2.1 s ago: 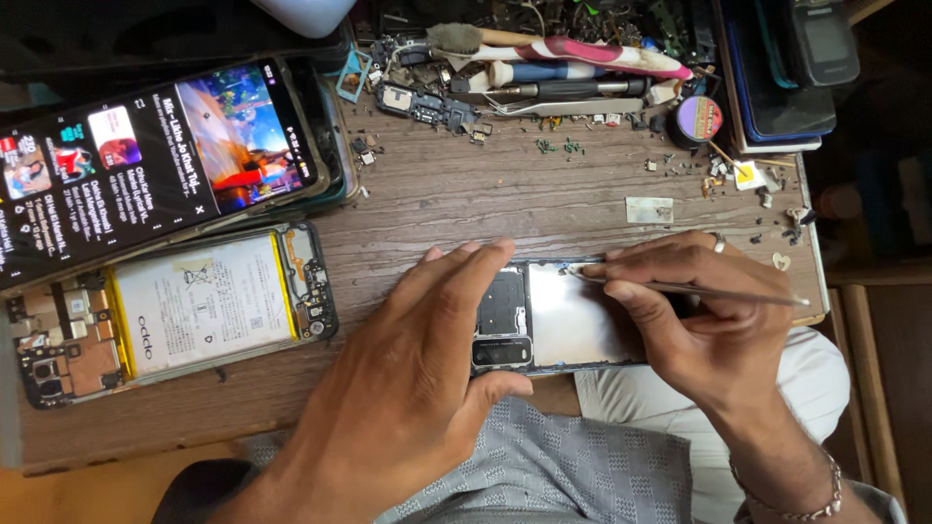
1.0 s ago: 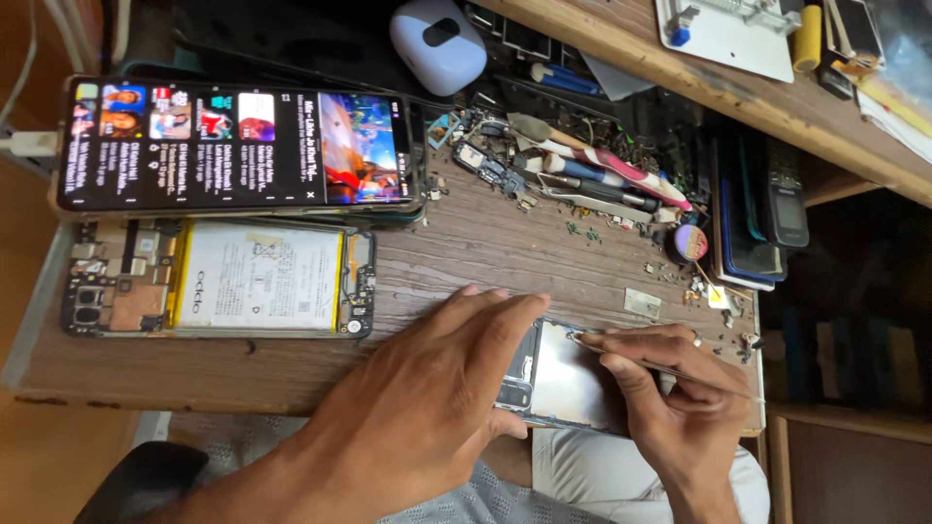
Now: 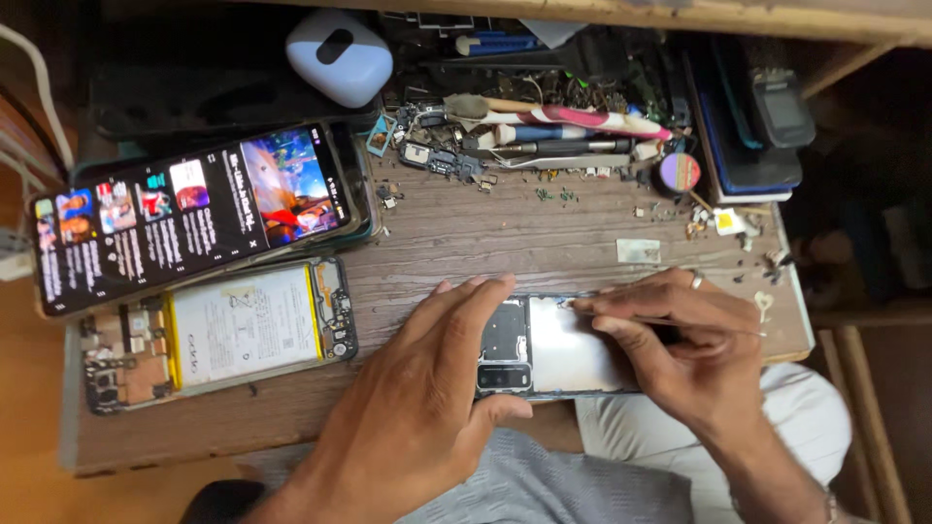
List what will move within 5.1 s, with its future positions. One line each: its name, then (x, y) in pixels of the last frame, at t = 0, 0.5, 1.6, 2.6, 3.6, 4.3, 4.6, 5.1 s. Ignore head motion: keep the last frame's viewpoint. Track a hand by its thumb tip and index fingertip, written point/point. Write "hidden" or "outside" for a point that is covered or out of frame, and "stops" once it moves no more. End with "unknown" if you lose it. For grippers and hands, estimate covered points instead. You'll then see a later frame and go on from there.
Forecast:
metal tweezers: (663, 320) (663, 325) (681, 315) (673, 293) (671, 274) (696, 275) (669, 284) (664, 284)
left hand: (524, 413)/(495, 279) (526, 413)/(492, 282) (528, 413)/(497, 280) (530, 411)/(501, 283) (576, 309)/(563, 297) (552, 302)/(559, 292) (544, 296)/(554, 284) (536, 282)/(550, 274)
right hand: (600, 316)/(605, 305) (598, 321)/(599, 304) (610, 308)/(615, 298) (607, 299)/(608, 288) (620, 283)/(615, 273) (630, 269)/(633, 256) (608, 277)/(616, 262) (607, 280)/(613, 264)

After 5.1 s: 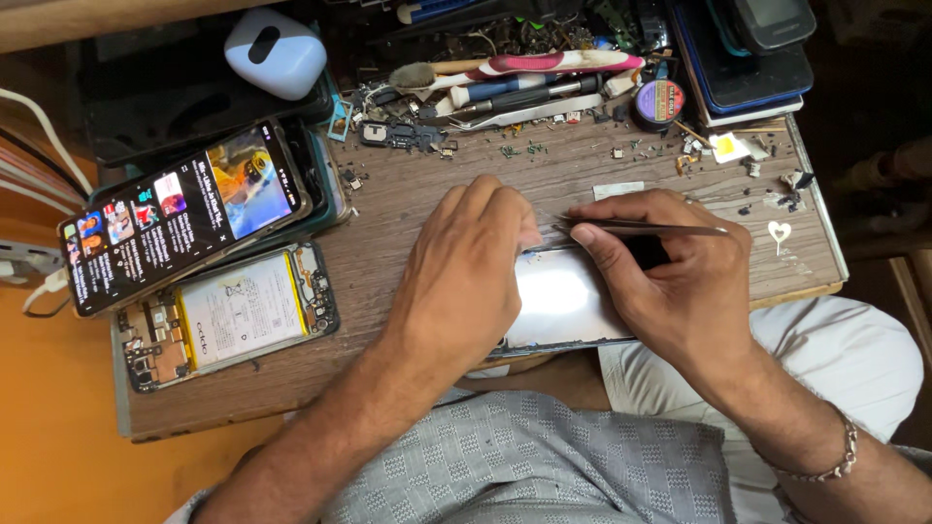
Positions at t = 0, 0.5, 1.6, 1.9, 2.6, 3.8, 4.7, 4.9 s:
metal tweezers: (641, 227) (633, 228) (648, 227) (672, 295) (780, 252) (656, 234) (627, 214) (638, 208)
left hand: (508, 242)/(520, 232) (556, 202)/(521, 209) (504, 281)/(491, 198) (541, 315)/(519, 260) (637, 485)/(682, 413) (512, 378)/(436, 206) stops
right hand: (580, 230)/(586, 213) (576, 235)/(587, 217) (594, 237)/(594, 216) (598, 296)/(606, 264) (706, 244)/(722, 227) (591, 248)/(599, 238) (580, 230)/(586, 226) (585, 225)/(593, 223)

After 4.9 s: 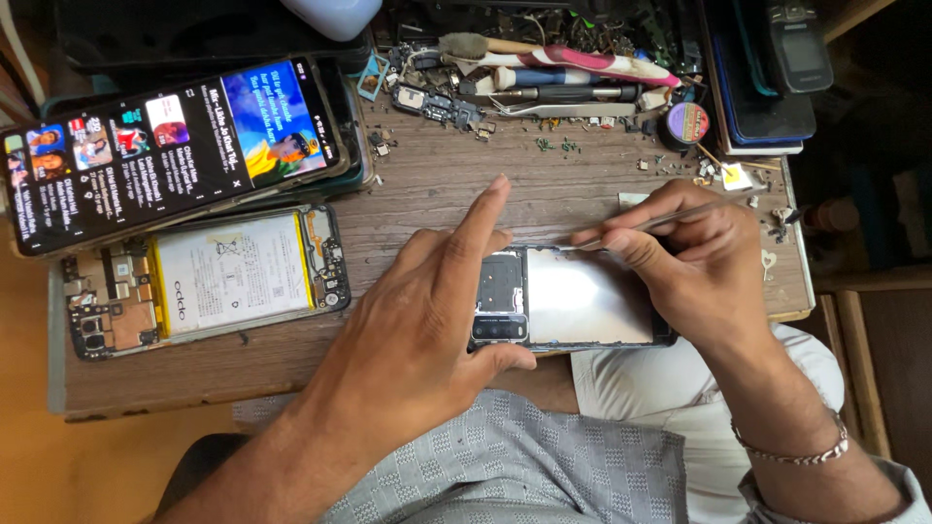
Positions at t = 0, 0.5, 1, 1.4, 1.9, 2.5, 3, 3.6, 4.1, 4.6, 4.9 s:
metal tweezers: (663, 220) (669, 228) (658, 235) (658, 226) (674, 230) (666, 242) (689, 223) (602, 259) (561, 253) (590, 235) (617, 221)
right hand: (607, 230)/(614, 229) (605, 239)/(619, 235) (599, 244)/(609, 236) (606, 233)/(612, 229) (604, 241)/(617, 239) (594, 249)/(604, 243) (633, 228)/(644, 225) (594, 266)/(580, 247) (600, 248)/(580, 237) (587, 248)/(586, 236) (596, 234)/(600, 233)

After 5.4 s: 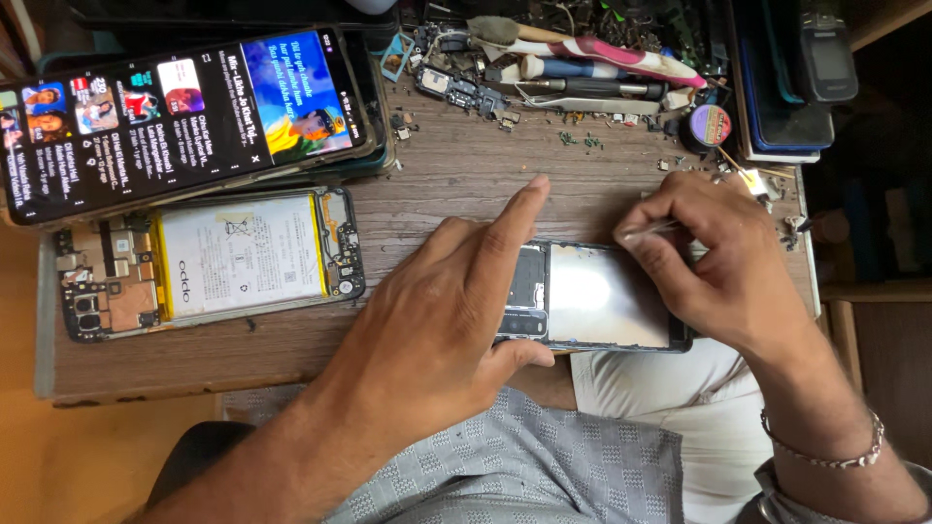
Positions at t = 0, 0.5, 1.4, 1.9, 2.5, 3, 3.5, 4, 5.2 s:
metal tweezers: (652, 229) (597, 259) (819, 223) (857, 259) (804, 244) (729, 241) (719, 245) (717, 233) (713, 238)
right hand: (633, 239)/(633, 234) (619, 263)/(619, 238) (779, 219)/(809, 233) (789, 226)/(807, 232) (735, 230)/(733, 219) (653, 248)/(655, 235) (637, 246)/(642, 245) (643, 240)/(645, 233) (638, 249)/(641, 241)

